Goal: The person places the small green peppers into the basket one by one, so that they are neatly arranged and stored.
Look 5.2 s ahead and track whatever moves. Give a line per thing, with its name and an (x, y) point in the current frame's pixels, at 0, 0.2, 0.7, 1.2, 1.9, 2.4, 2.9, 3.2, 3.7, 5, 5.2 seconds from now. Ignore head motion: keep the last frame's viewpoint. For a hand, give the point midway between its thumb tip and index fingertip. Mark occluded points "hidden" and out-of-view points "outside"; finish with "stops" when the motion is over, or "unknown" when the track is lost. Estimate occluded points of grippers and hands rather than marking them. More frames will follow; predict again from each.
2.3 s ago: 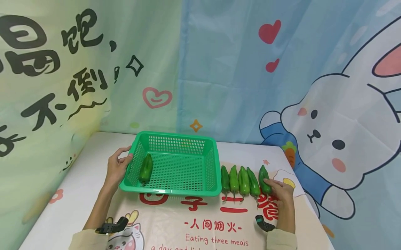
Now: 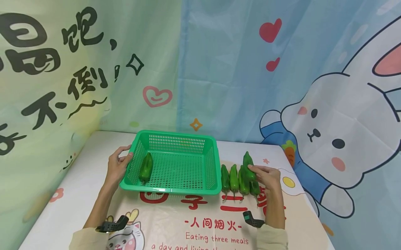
small green pepper: (249, 167) (247, 166) (243, 165) (239, 163) (231, 161) (225, 159) (220, 159) (215, 158) (211, 159) (196, 159) (193, 159)
right hand: (255, 165) (253, 164) (249, 163) (245, 160) (238, 159) (233, 158) (227, 157) (223, 156) (218, 156) (203, 157) (201, 157)

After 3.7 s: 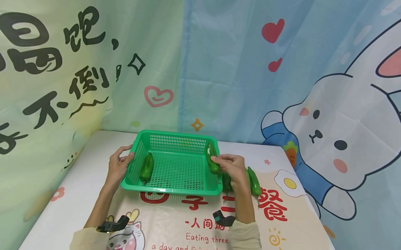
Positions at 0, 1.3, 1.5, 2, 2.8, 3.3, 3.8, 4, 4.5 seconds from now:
small green pepper: (212, 159) (196, 159) (194, 159) (187, 160) (174, 162) (167, 162) (164, 163) (162, 164) (158, 165)
right hand: (220, 157) (204, 158) (202, 158) (195, 159) (182, 161) (175, 161) (171, 163) stops

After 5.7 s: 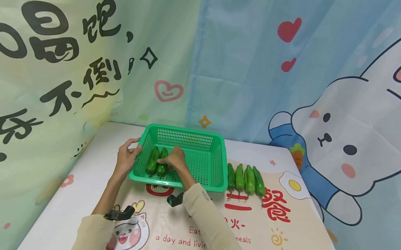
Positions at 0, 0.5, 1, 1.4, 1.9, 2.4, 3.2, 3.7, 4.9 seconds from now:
right hand: (170, 159) (171, 160) (177, 161) (180, 163) (184, 162) (192, 160) (199, 160) (200, 161) (212, 161)

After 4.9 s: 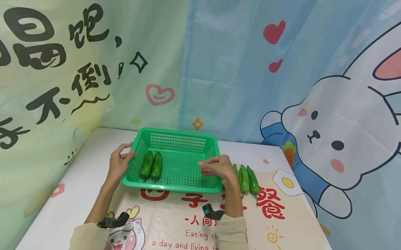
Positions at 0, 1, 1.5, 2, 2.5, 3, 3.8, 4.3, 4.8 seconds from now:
right hand: (205, 162) (217, 161) (236, 162) (249, 167) (261, 172) (265, 177) (260, 179) stops

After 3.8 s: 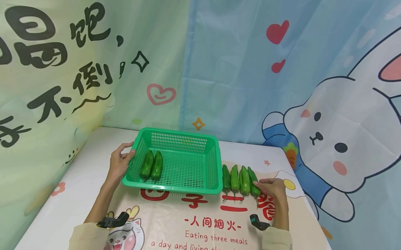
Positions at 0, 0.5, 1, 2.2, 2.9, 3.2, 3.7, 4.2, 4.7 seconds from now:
small green pepper: (254, 182) (254, 182) (254, 182) (256, 181) (257, 180) (255, 179) (251, 179) (249, 178) (247, 175)
right hand: (261, 180) (258, 180) (258, 180) (264, 179) (263, 177) (261, 176) (257, 175) (256, 175) (253, 171)

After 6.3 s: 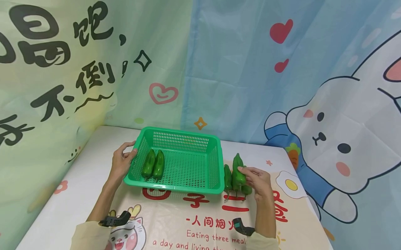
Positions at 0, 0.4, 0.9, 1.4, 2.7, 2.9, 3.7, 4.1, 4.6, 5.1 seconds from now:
small green pepper: (239, 170) (235, 169) (230, 167) (225, 166) (214, 164) (212, 164) (193, 160) (186, 160) (181, 160) (174, 161)
right hand: (244, 167) (240, 166) (235, 164) (230, 163) (221, 162) (219, 162) (201, 159) (193, 160) (188, 158) (180, 160)

